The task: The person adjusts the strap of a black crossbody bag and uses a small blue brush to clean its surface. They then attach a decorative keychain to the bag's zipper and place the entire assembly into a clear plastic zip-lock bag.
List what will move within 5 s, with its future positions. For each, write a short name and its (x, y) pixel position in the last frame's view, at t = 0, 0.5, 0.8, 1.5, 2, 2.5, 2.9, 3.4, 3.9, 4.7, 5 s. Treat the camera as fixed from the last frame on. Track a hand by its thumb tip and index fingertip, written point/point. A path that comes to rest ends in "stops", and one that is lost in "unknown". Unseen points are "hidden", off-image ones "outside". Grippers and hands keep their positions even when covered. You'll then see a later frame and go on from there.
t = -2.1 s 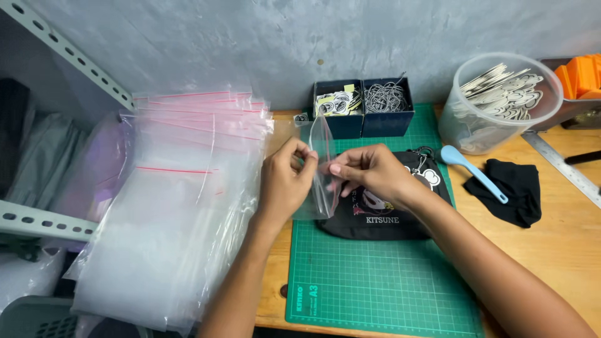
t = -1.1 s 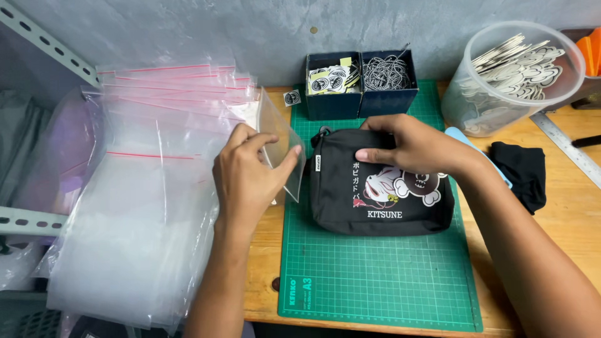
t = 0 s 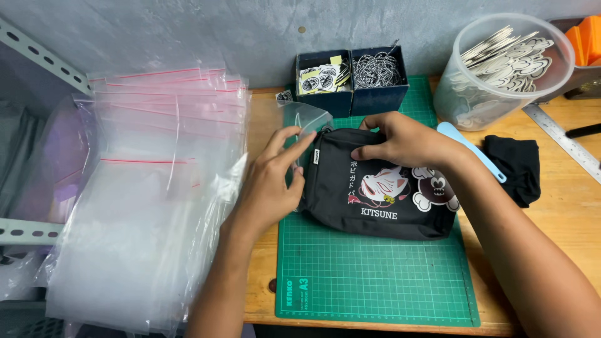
clear plastic zip-lock bag: (282, 146) (283, 143) (284, 144) (281, 147) (279, 156) (280, 164) (284, 168) (301, 175) (324, 175) (321, 177) (320, 178)
black printed pouch with skull keychain: (377, 184) (383, 186) (370, 185) (343, 180) (351, 178) (326, 170) (318, 175) (296, 176) (312, 176) (306, 175) (305, 176)
left hand: (297, 173)/(314, 133) (308, 203)/(340, 153) (320, 201)/(341, 147) (311, 199)/(326, 139) (320, 199)/(330, 137) (338, 201)/(338, 136) (342, 203)/(348, 138) (374, 224)/(390, 155) (325, 166)/(321, 139) (322, 159)/(315, 141) (320, 159)/(311, 142)
right hand: (355, 160)/(359, 153) (359, 152)/(369, 144) (340, 155)/(340, 149) (358, 146)/(355, 112) (395, 172)/(388, 141) (382, 148)/(387, 121) (370, 169)/(383, 147) (368, 173)/(358, 170) (403, 140)/(386, 142) (323, 77)/(330, 68) (322, 83)/(327, 76)

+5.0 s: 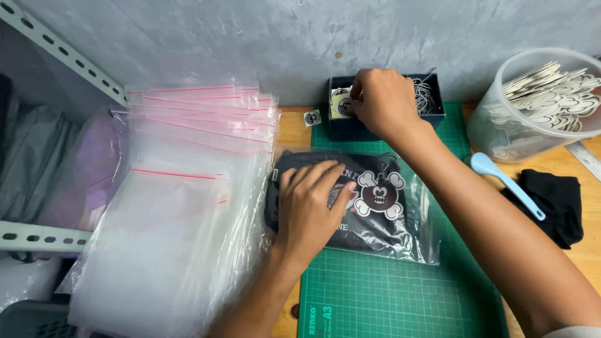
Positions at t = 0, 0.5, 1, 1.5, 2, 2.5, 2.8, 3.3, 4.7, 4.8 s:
small black-and-white sticker: (347, 106) (371, 144) (467, 165) (413, 195) (382, 201) (382, 204) hidden hidden hidden hidden
left hand: (352, 186)/(344, 167) (350, 177)/(344, 151) (385, 205)/(377, 181) (393, 268)/(385, 167) (395, 262)/(391, 172) (406, 261)/(402, 183) (410, 248)/(408, 189) (409, 248)/(406, 193) (412, 246)/(425, 211) (412, 246)/(425, 211)
right hand: (354, 105)/(358, 99) (381, 149)/(379, 121) (473, 164)/(467, 149) (423, 196)/(420, 185) (413, 203)/(396, 189) (452, 169)/(432, 176) (435, 173)/(436, 163) (420, 154)/(429, 160) (424, 164)/(432, 177) (427, 164)/(435, 179)

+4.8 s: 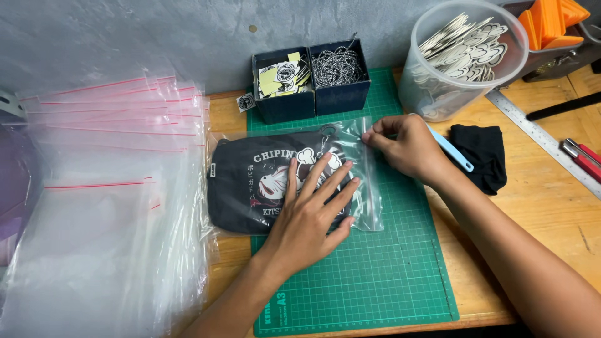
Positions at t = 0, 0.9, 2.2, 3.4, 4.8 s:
black printed pouch with skull keychain: (280, 183) (281, 180) (281, 181) (281, 183) (295, 183)
left hand: (352, 218)/(359, 181) (352, 213)/(356, 176) (357, 211)/(357, 176) (357, 215)/(362, 180) (318, 201)/(296, 142)
right hand: (363, 134)/(372, 148) (365, 157)/(372, 178) (368, 175)/(379, 186) (378, 179)/(382, 191) (313, 186)/(307, 145)

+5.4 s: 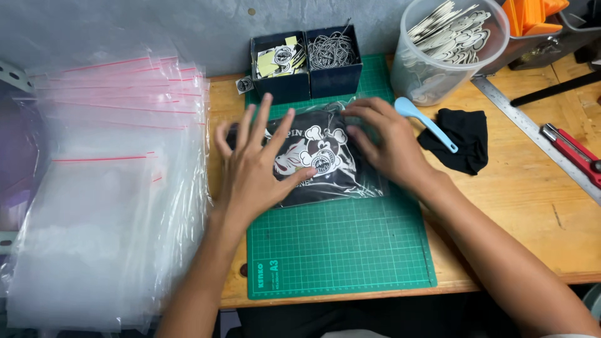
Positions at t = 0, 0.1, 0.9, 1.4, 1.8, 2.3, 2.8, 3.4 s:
black printed pouch with skull keychain: (296, 157) (292, 156) (286, 155) (286, 155) (287, 154) (287, 152) (283, 159) (283, 159)
small black cloth: (459, 139) (459, 139) (459, 139) (459, 139) (459, 139) (455, 138) (342, 148) (312, 149)
left hand: (318, 170)/(293, 112) (347, 191)/(339, 137) (365, 198)/(358, 169) (365, 200)/(363, 163) (364, 200)/(363, 163) (367, 194)/(367, 157) (324, 154)/(328, 130) (286, 132)/(276, 112)
right hand: (348, 131)/(341, 115) (360, 133)/(358, 128) (367, 187)/(360, 133) (372, 193)/(362, 130) (369, 200)/(363, 129) (471, 124)/(480, 121) (362, 125)/(348, 117) (322, 127)/(322, 106)

